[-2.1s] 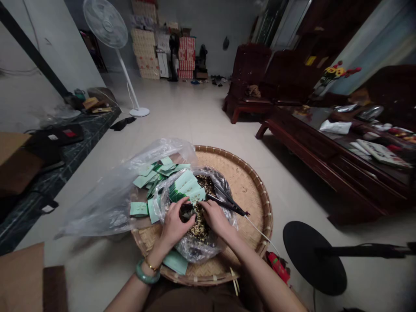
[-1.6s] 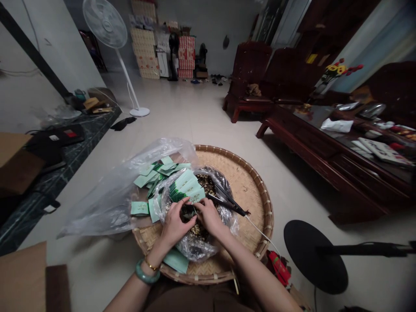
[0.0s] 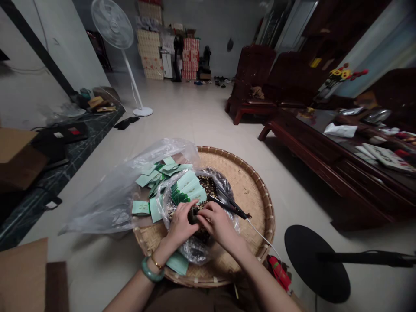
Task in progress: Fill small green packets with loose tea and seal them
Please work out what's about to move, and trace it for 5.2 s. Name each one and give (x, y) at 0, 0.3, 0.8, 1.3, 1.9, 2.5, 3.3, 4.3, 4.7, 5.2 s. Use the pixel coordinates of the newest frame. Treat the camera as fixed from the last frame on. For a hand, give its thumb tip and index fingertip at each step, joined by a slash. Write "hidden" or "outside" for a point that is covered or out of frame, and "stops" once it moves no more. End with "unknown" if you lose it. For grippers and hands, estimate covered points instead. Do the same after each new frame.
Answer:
small green tea packet: (194, 215) (196, 214) (197, 212) (197, 214) (196, 210) (195, 213) (196, 211) (200, 218) (206, 206) (206, 204)
left hand: (196, 219)/(199, 202) (199, 220)/(200, 205) (199, 217)/(200, 204) (197, 210)/(199, 208) (199, 217)/(205, 201) (194, 216)/(199, 205) (196, 215)/(197, 209) (201, 209)/(199, 207) (210, 221)/(208, 208) (204, 223)/(205, 215)
right hand: (199, 217)/(196, 216) (206, 208)/(203, 209) (202, 216)/(198, 208) (207, 214)/(202, 215) (209, 215)/(201, 216) (203, 221)/(197, 206) (202, 213)/(199, 209) (207, 203)/(205, 205) (215, 196)/(215, 191) (217, 190)/(215, 186)

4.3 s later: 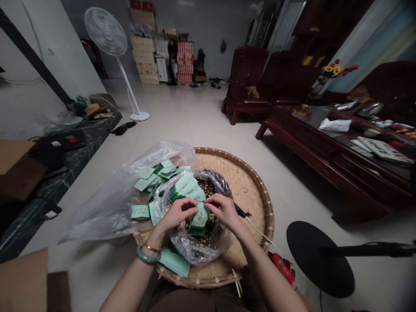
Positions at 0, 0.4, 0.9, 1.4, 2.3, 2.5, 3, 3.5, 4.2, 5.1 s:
small green tea packet: (199, 219) (204, 207) (204, 205) (204, 211) (203, 210) (201, 212) (204, 211) (198, 208) (201, 211) (204, 217)
black handheld heat sealer: (238, 210) (238, 210) (238, 210) (238, 210) (238, 210) (238, 210) (238, 210) (221, 202) (225, 200) (218, 204)
left hand: (199, 210)/(197, 209) (209, 222)/(206, 209) (203, 224)/(204, 216) (207, 225)/(208, 215) (211, 221)/(208, 215) (208, 220)/(205, 214) (211, 222)/(206, 219) (208, 212)/(204, 207) (211, 216)/(208, 212) (213, 223)/(210, 218)
right hand: (205, 204)/(203, 206) (213, 196)/(212, 192) (214, 191)/(213, 187) (203, 194)/(208, 201) (204, 200)/(206, 199) (208, 218)/(208, 208) (204, 210)/(204, 204) (223, 206)/(224, 192) (225, 208)/(219, 197) (220, 213)/(211, 206)

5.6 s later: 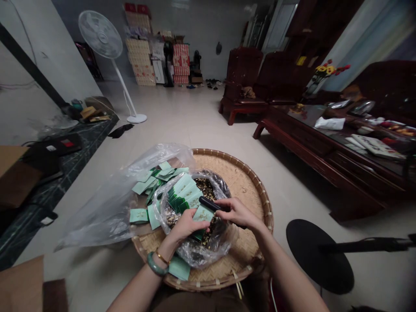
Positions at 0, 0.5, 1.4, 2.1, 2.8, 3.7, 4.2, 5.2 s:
small green tea packet: (202, 218) (202, 218) (201, 214) (200, 217) (204, 222) (204, 220) (203, 229) (164, 166)
black handheld heat sealer: (215, 205) (216, 207) (225, 207) (225, 207) (225, 207) (225, 207) (225, 207) (219, 208)
left hand: (212, 224)/(208, 220) (212, 224)/(207, 219) (208, 216)/(206, 207) (189, 202)/(192, 195) (198, 216)/(200, 217) (199, 214)/(196, 207) (204, 213)/(204, 220) (188, 209)/(189, 202)
right hand: (217, 214)/(209, 211) (217, 214)/(210, 211) (208, 208)/(209, 212) (203, 220)/(203, 215) (211, 214)/(209, 216) (210, 216)/(211, 217) (211, 215)/(212, 219) (219, 212)/(219, 204)

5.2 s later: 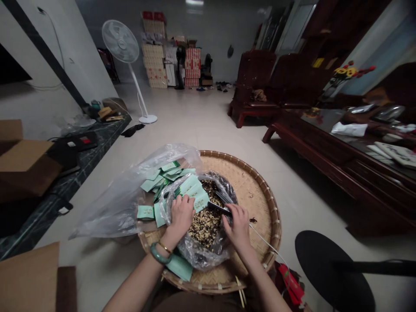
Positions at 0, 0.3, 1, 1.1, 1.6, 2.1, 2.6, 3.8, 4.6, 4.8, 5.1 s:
small green tea packet: (198, 204) (198, 201) (210, 217) (209, 217) (214, 209) (210, 214) (207, 214) (209, 220) (196, 211) stops
left hand: (193, 209)/(194, 202) (191, 206)/(190, 206) (208, 221)/(203, 220) (207, 219)/(202, 219) (205, 204)/(208, 200) (204, 221)/(213, 206) (197, 219)/(205, 206) (204, 225)/(210, 210) (196, 215)/(196, 202) stops
right hand: (224, 215)/(224, 206) (232, 210)/(230, 199) (221, 208)/(218, 204) (220, 208)/(219, 208) (213, 210)/(207, 210) (215, 210)/(207, 213) (214, 211)/(206, 213) (211, 216)/(201, 219) (211, 218)/(209, 200) (201, 227)/(203, 209) (203, 238)/(205, 208)

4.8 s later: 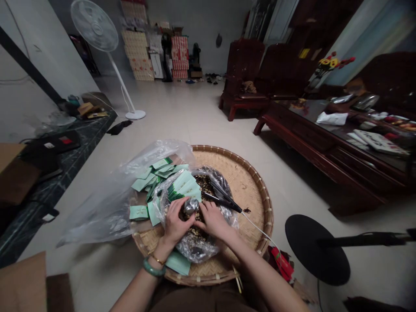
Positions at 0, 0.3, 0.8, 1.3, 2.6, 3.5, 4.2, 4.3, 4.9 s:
small green tea packet: (190, 207) (189, 206) (189, 195) (182, 184) (182, 185) (183, 200) (188, 208) (190, 210) (196, 212)
handful of loose tea: hidden hidden hidden hidden hidden hidden (212, 211) (213, 209) (211, 201)
left hand: (191, 210)/(190, 198) (190, 209)/(188, 198) (196, 199)/(194, 193) (189, 189)/(187, 182) (185, 190)/(184, 184) (186, 205)/(184, 197) (191, 215)/(188, 200) (192, 216)/(190, 201) (199, 216)/(199, 200)
right hand: (197, 223)/(198, 205) (199, 233)/(200, 204) (202, 230)/(195, 208) (215, 241)/(200, 207) (200, 225)/(194, 206) (202, 224)/(196, 215) (220, 199)/(212, 202) (222, 197)/(214, 199) (223, 187)/(210, 187)

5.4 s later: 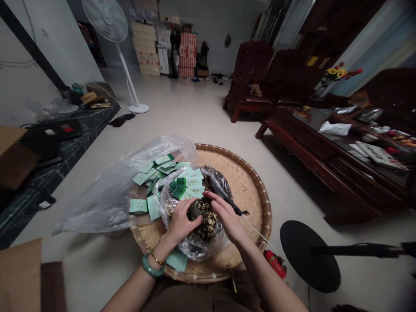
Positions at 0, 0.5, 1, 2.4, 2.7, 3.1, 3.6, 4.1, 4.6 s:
left hand: (198, 214)/(199, 199) (198, 215)/(199, 199) (196, 212)/(197, 197) (192, 209)/(192, 194) (193, 210)/(193, 195) (195, 212)/(195, 195) (195, 214)/(194, 195) (199, 212)/(200, 204) (194, 208)/(195, 202)
right hand: (212, 201)/(205, 194) (209, 210)/(199, 195) (201, 207)/(196, 197) (206, 222)/(203, 208) (210, 218)/(204, 214) (207, 201)/(203, 194) (200, 210)/(197, 210) (207, 213)/(202, 200) (203, 213)/(199, 204)

